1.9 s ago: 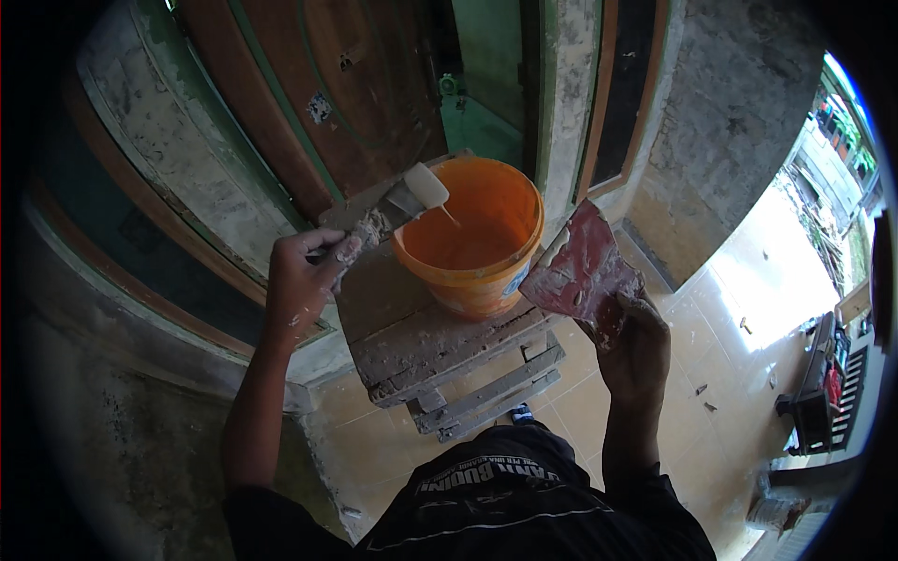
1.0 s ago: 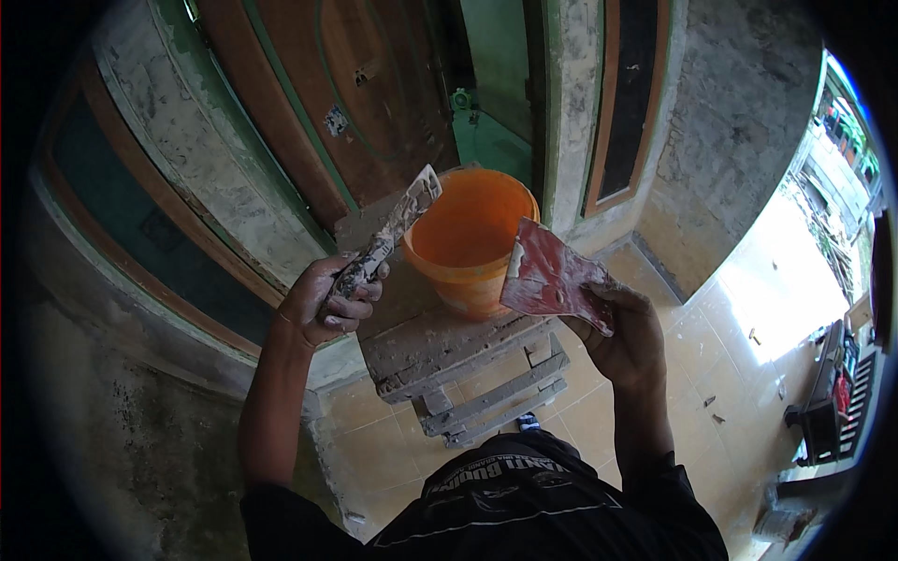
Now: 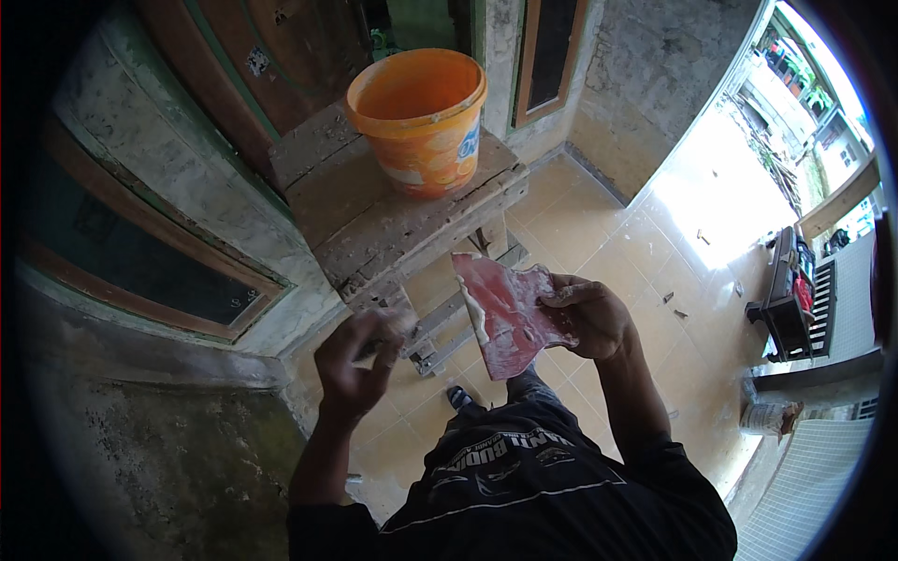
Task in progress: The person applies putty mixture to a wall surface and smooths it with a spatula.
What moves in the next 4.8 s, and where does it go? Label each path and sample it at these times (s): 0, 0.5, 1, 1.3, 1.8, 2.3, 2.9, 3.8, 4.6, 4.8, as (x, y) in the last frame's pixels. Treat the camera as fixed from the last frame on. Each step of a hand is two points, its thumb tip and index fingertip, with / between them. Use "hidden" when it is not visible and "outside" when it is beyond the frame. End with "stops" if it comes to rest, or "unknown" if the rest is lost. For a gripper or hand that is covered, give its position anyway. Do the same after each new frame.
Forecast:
narrow metal putty knife: (393, 328) (476, 316) (622, 310) (667, 292) (660, 250) (610, 188) (614, 115) (582, 75) (490, 193) (484, 209)
wide red plastic scraper: (514, 311) (618, 282) (686, 252) (706, 250) (703, 261) (677, 183) (629, 95) (615, 83) (542, 175) (521, 168)
left hand: (395, 336)/(392, 318) (443, 344)/(454, 321) (615, 342)/(613, 337) (666, 311)/(656, 317) (644, 267)/(655, 247) (607, 201)/(611, 186) (616, 120)/(616, 130) (569, 78)/(580, 68) (503, 199)/(490, 198) (497, 213)/(486, 214)
right hand: (551, 292)/(522, 281) (653, 271)/(629, 254) (707, 282)/(702, 261) (726, 286)/(726, 258) (720, 259)/(710, 250) (692, 183)/(682, 180) (647, 105)/(636, 96) (620, 78)/(607, 74) (551, 176)/(545, 175) (525, 171)/(522, 167)

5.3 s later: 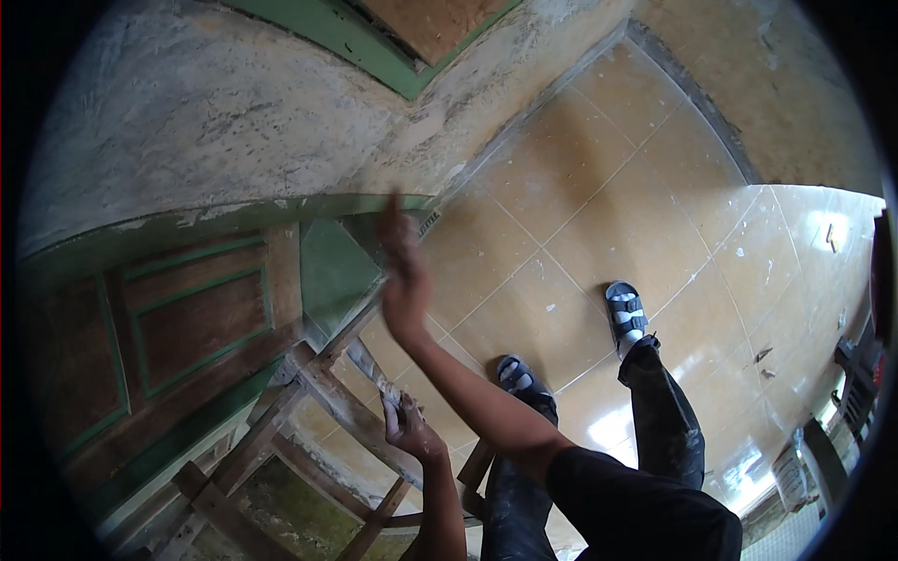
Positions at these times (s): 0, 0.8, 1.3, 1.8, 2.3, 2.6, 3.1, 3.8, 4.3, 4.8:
narrow metal putty knife: (383, 384) (399, 389) (395, 383) (431, 357) (461, 298) (489, 280) (498, 301) (389, 329) (359, 359) (343, 370)
wide red plastic scraper: (393, 224) (469, 114) (514, 161) (508, 172) (506, 203) (562, 261) (598, 238) (569, 242) (427, 140) (440, 133)
left hand: (408, 398)/(391, 389) (415, 404)/(396, 395) (412, 398)/(395, 388) (430, 376)/(440, 371) (452, 330)/(461, 325) (476, 329)/(490, 318) (485, 344)/(496, 332) (375, 353)/(369, 328) (367, 376)/(350, 359) (362, 386)/(342, 376)
right hand: (404, 246)/(408, 211) (454, 158)/(453, 141) (497, 184)/(494, 172) (539, 199)/(534, 164) (552, 238)/(526, 208) (599, 267)/(575, 233) (647, 286)/(625, 242) (603, 259)/(584, 231) (396, 176)/(403, 146) (417, 164)/(446, 123)

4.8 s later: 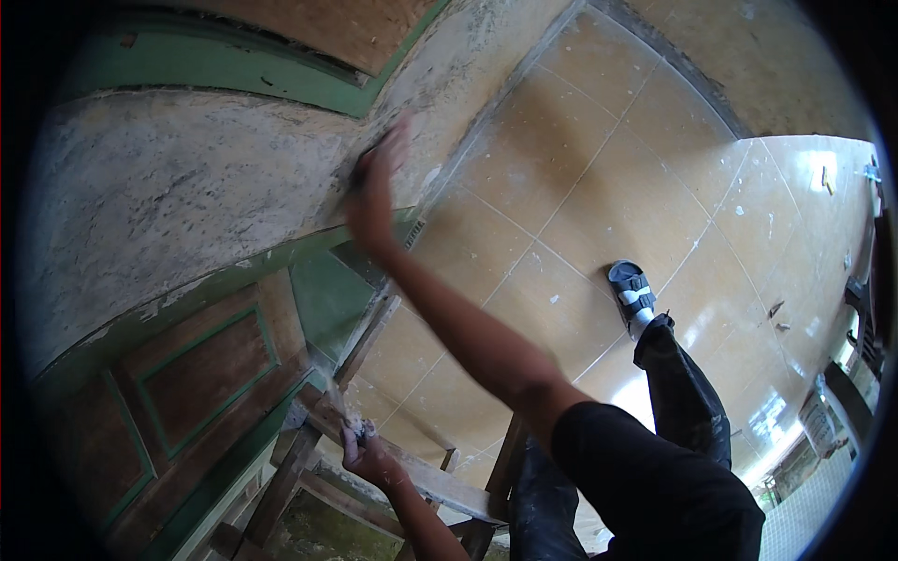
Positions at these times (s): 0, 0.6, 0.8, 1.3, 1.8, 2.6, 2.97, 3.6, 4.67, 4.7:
narrow metal putty knife: (344, 412) (311, 455) (304, 463) (297, 472) (286, 464) (280, 485) (280, 519) hidden hidden hidden
wide red plastic scraper: (389, 149) (334, 205) (405, 263) (381, 258) (382, 254) (374, 167) (434, 440) hidden hidden hidden
left hand: (366, 426)/(345, 418) (337, 461)/(316, 453) (331, 467)/(313, 459) (330, 473)/(306, 463) (318, 467)/(299, 455) (315, 486)/(296, 470) (325, 548)/(309, 519) unknown
right hand: (371, 187)/(392, 136) (329, 249)/(339, 194) (381, 284)/(406, 231) (370, 280)/(384, 223) (362, 277)/(376, 231) (357, 204)/(389, 152) (452, 451)/(433, 417) unknown

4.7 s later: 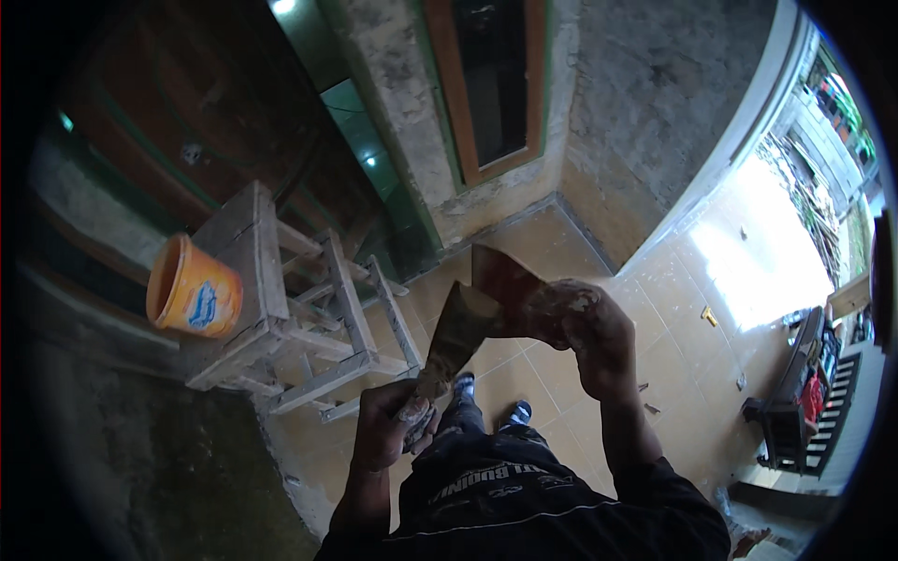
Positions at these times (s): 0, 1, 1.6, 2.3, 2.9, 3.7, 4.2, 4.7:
narrow metal putty knife: (439, 365) (147, 346) (189, 304) (157, 283) (168, 314) (163, 358) (252, 400) (335, 434)
wide red plastic scraper: (514, 295) (289, 329) (341, 278) (344, 247) (275, 290) (246, 370) (309, 402) (364, 378)
left hand: (421, 392)/(439, 391) (143, 373)/(139, 358) (183, 293)/(182, 288) (146, 290)/(149, 287) (156, 327)/(168, 330) (161, 384)/(171, 371) (244, 408)/(237, 397) (314, 455)/(332, 456)
right hand: (578, 312)/(560, 293) (299, 335)/(289, 306) (347, 282)/(343, 255) (348, 241)/(344, 230) (282, 282)/(279, 266) (257, 364)/(251, 343) (335, 393)/(320, 367) (411, 411)/(393, 389)

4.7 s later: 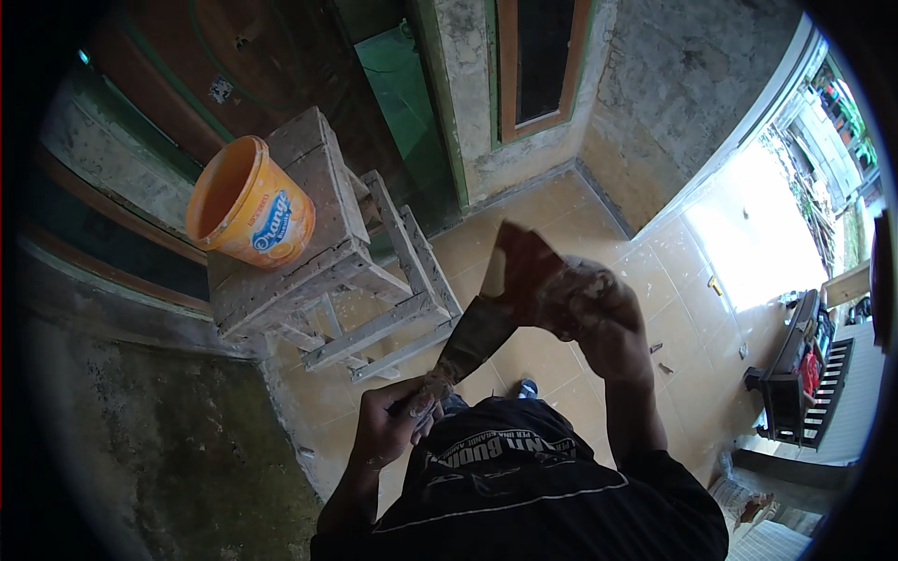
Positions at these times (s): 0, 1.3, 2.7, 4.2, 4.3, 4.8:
narrow metal putty knife: (452, 365) (552, 394) (689, 308) (660, 233) (649, 233) (583, 220)
wide red plastic scraper: (529, 278) (651, 321) (720, 369) (717, 274) (708, 269) (669, 181)
left hand: (429, 393)/(442, 395) (533, 414)/(537, 410) (669, 295)/(689, 291) (644, 240)/(649, 227) (628, 234)/(642, 216) (566, 223)/(569, 228)
right hand: (584, 306)/(569, 283) (681, 332)/(669, 316) (739, 383)/(736, 369) (739, 294)/(736, 274) (738, 278)/(728, 260) (696, 197)/(691, 186)

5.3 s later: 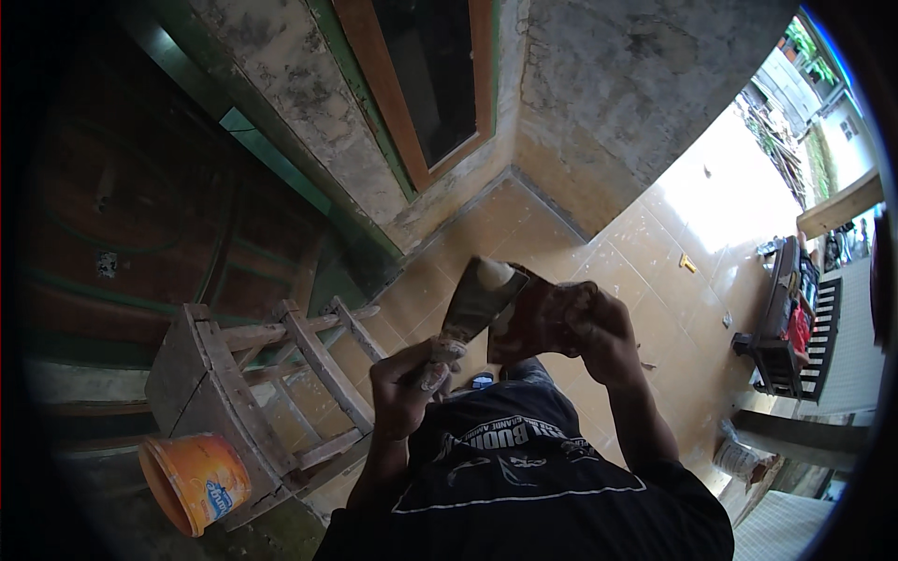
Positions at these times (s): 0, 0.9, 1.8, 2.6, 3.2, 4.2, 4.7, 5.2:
narrow metal putty knife: (455, 334) (422, 273) (378, 328) hidden hidden hidden (398, 355) (402, 355)
wide red plastic scraper: (532, 316) (472, 240) (396, 219) (387, 227) (389, 226) (397, 264) (374, 237) (403, 232)
left hand: (443, 364)/(450, 349) (413, 284)/(414, 267) (387, 329)/(380, 331) (392, 349)/(384, 349) (394, 351)/(386, 351) (387, 363)/(383, 364) (401, 362)/(398, 362) (414, 360)/(409, 360)
right hand: (571, 312)/(557, 295) (491, 227)/(481, 225) (384, 226)/(386, 223) (372, 237)/(377, 231) (377, 235)/(382, 227) (387, 270)/(400, 256) (359, 257)/(372, 239) (402, 238)/(410, 232)

